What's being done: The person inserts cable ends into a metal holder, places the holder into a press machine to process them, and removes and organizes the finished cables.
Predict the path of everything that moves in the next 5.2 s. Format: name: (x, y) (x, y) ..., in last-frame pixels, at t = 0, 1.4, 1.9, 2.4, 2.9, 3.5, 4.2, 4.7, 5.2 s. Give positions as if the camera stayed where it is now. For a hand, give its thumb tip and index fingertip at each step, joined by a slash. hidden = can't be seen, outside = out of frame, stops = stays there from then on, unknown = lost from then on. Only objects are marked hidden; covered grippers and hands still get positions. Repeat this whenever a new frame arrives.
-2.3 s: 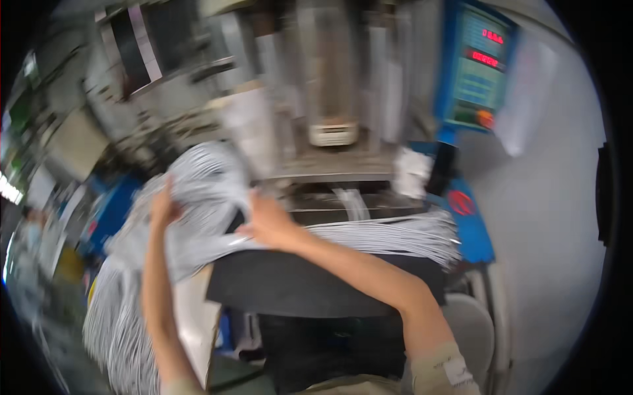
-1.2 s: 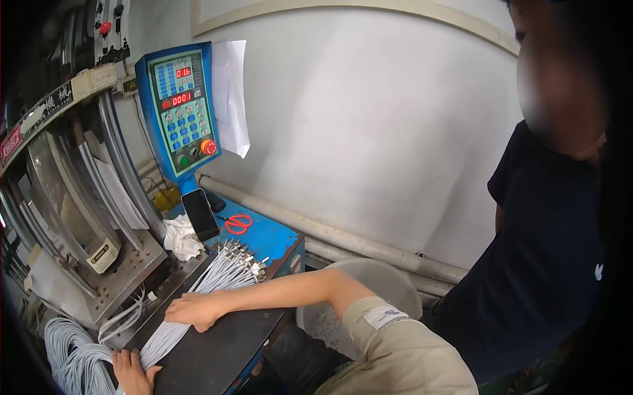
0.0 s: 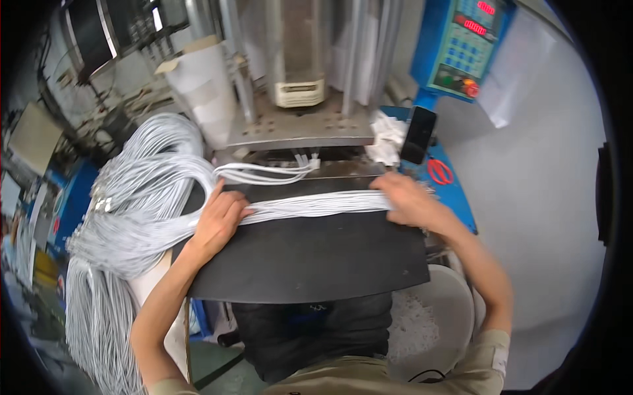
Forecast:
large bundle of white cables: (282, 208) (273, 207) stops
four white cables with bare metal plugs: hidden (265, 217) (282, 197) (266, 322) (265, 331) (258, 320) (262, 319) (269, 318) (263, 320)
metal cable holder bar: hidden (295, 162) (295, 162) (295, 162) (295, 162) (365, 210) (321, 201) (321, 212) (312, 221)
left hand: (247, 210)/(244, 203) (261, 213)/(252, 216) (253, 215)/(250, 227) (319, 249)/(329, 250) (309, 249)/(315, 247) (299, 240)/(296, 245) (313, 248)/(310, 249) (307, 244)/(308, 248) (301, 242)/(304, 252)
right hand: (389, 211)/(370, 185) (337, 211)/(347, 206) (409, 194)/(416, 190) (406, 230)/(397, 195) (349, 169)/(345, 156) (372, 222)/(370, 201) (312, 207)/(317, 222) (316, 219)/(316, 228) (310, 247)/(311, 222)

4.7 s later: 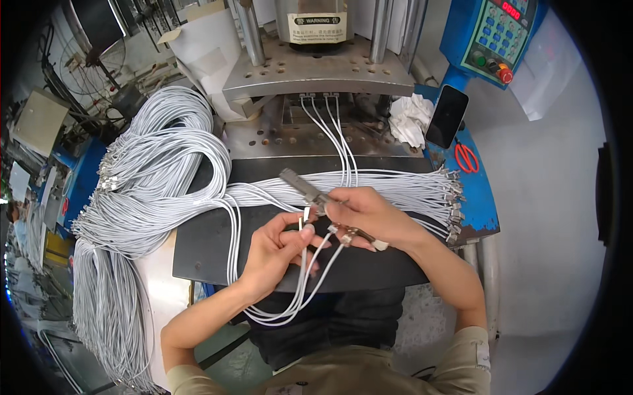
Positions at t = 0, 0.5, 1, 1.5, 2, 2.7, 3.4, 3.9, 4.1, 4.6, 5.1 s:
four white cables with bare metal plugs: (267, 319) (261, 319) (260, 319) (310, 303) stops
four white cables with molded plugs: (349, 174) (349, 174) (349, 174) (349, 174) (339, 177) (255, 244) hidden hidden hidden hidden hidden
metal cable holder bar: (329, 207) (320, 213) (315, 216) (397, 180) (397, 165) (398, 172) (399, 178) (400, 176) (373, 176) (398, 168) (392, 168)
metal cable holder bar: (319, 95) (319, 95) (319, 95) hidden hidden (310, 133) hidden hidden hidden hidden hidden
left hand: (314, 237)/(314, 242) (306, 235)/(309, 246) (302, 232)/(307, 246) (302, 200)/(300, 193) (332, 136)/(342, 142) (244, 235)/(250, 255) (354, 11)/outside (405, 8)/outside (346, 2)/outside (388, 10)/(408, 4) (570, 199)/(560, 166)
right hand: (324, 210)/(325, 219) (317, 241)/(319, 211) (315, 242)/(318, 217) (389, 193)/(392, 183) (355, 75)/(356, 63) (323, 128)/(347, 125) (410, 201)/(417, 189) (426, 194)/(436, 178) (403, 192)/(413, 176) (417, 184)/(426, 168) (420, 184)/(437, 164)

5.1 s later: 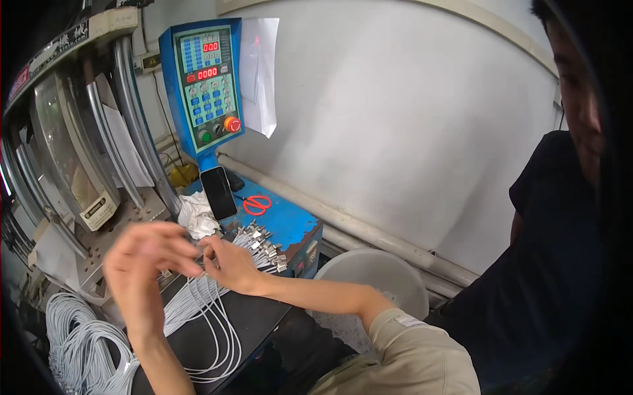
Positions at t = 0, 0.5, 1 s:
four white cables with bare metal plugs: (206, 375) (206, 375) (179, 343)
metal cable holder bar: (202, 261) (203, 261) (167, 241)
left hand: (153, 260)/(172, 228) (221, 297)/(206, 288) (181, 299)/(171, 294)
right hand: (209, 263)/(205, 244) (216, 265)/(221, 258) (175, 223)/(178, 229)

